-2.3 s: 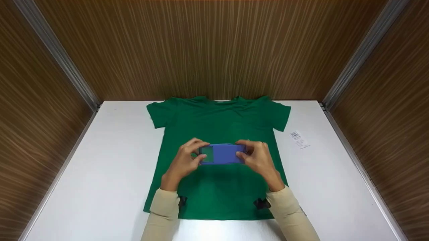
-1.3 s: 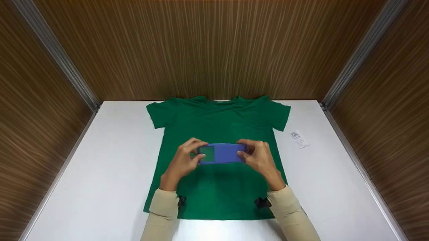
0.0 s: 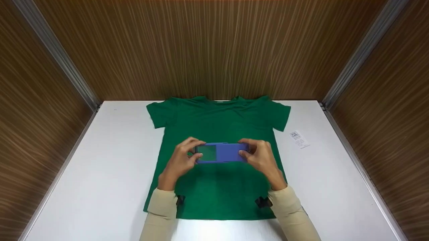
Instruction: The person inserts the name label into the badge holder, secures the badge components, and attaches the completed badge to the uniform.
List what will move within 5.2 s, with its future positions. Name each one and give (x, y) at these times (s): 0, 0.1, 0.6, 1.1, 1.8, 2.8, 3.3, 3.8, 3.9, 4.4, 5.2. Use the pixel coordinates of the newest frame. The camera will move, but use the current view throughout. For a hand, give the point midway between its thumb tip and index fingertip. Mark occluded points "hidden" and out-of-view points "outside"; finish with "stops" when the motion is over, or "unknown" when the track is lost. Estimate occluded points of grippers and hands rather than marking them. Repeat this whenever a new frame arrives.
purple badge holder frame with clear window: (211, 153) (211, 153) (210, 153) (205, 151) (196, 148) stops
solid purple badge back plate: (233, 152) (232, 152) (233, 152) (237, 151) (246, 150) (243, 161) (241, 164) stops
left hand: (208, 147) (208, 147) (207, 147) (203, 146) (191, 142) stops
right hand: (243, 145) (243, 145) (243, 145) (246, 145) (254, 144) (251, 153) (249, 156) stops

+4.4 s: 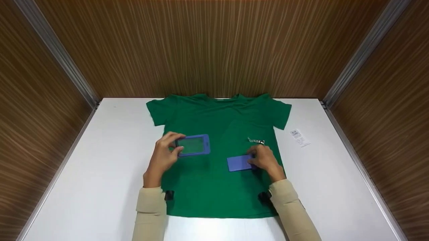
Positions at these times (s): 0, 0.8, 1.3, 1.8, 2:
right hand: (251, 155) (252, 155) (259, 148) (280, 134) (285, 130)

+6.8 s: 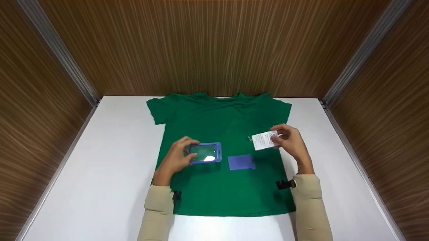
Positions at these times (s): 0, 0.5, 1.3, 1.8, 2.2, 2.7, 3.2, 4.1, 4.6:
purple badge holder frame with clear window: (205, 153) (206, 153) (209, 153) (211, 153) (213, 154) (214, 155) (216, 155) stops
white printed name label: (265, 140) (257, 141) (249, 142) (237, 147) (228, 152) (225, 153) (221, 155) (217, 156) (216, 157)
left hand: (202, 147) (204, 148) (206, 148) (209, 148) (211, 149) (212, 149) stops
right hand: (274, 131) (266, 133) (258, 135) (245, 140) (237, 145) (234, 147) (231, 149) (225, 151) (225, 152)

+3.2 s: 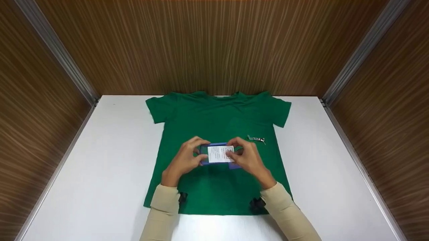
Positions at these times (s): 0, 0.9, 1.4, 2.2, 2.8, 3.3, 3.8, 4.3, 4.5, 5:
white printed name label: (221, 154) (216, 155) (216, 155) (212, 153) stops
right hand: (230, 148) (225, 150) (224, 150) (229, 148) (237, 149) (238, 155) (241, 159) (241, 159) (242, 157) (250, 154)

